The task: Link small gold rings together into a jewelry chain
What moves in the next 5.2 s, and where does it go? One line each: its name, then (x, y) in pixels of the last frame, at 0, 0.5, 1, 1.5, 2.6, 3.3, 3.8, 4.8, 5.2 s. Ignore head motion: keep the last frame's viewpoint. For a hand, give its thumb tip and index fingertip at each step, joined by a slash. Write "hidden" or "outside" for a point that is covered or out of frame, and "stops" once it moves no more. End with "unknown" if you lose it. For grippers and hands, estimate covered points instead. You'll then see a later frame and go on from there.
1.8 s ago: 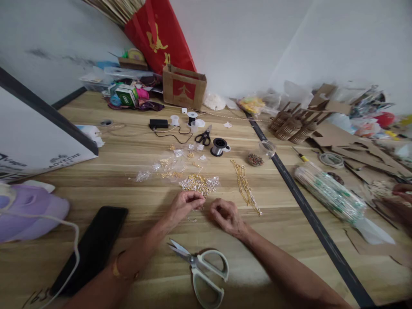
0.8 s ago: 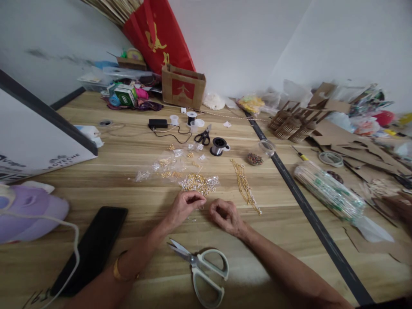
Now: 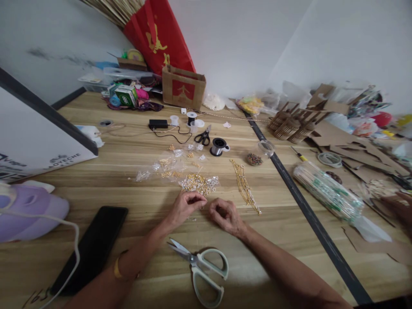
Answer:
left hand: (206, 204)/(206, 204) (207, 206)/(207, 204) (208, 208)/(208, 205) (207, 204)/(208, 206) (206, 204)/(207, 207) (207, 205)/(209, 203) (198, 209)/(200, 212) (200, 204)/(202, 207) (201, 202)/(202, 204)

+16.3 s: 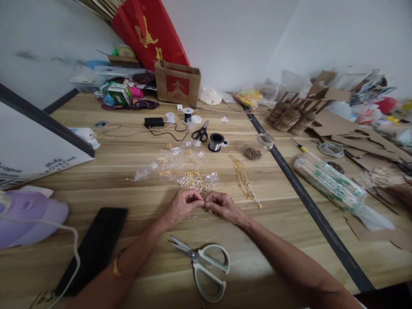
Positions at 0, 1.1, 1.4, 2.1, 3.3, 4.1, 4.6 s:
right hand: (205, 205)/(207, 207) (208, 199)/(207, 199) (205, 203)/(205, 202) (203, 206)/(203, 208) (207, 201)/(208, 205) stops

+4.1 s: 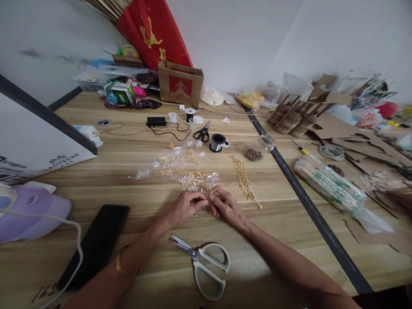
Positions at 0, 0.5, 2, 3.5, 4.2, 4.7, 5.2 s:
right hand: (210, 196)/(210, 200) (210, 199)/(209, 203) (210, 206)/(205, 204) (207, 205)/(203, 194) (210, 201)/(209, 204) (210, 201)/(209, 203) (210, 201)/(209, 200)

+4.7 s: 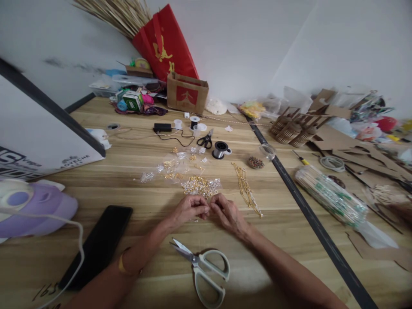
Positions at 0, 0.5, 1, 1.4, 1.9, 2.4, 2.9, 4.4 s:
right hand: (212, 206)/(212, 207) (212, 206)/(211, 205) (213, 205)/(211, 208) (210, 212)/(207, 213) (216, 205)/(210, 199) (212, 208)/(207, 209) (211, 208)/(209, 210) (209, 207)/(211, 212)

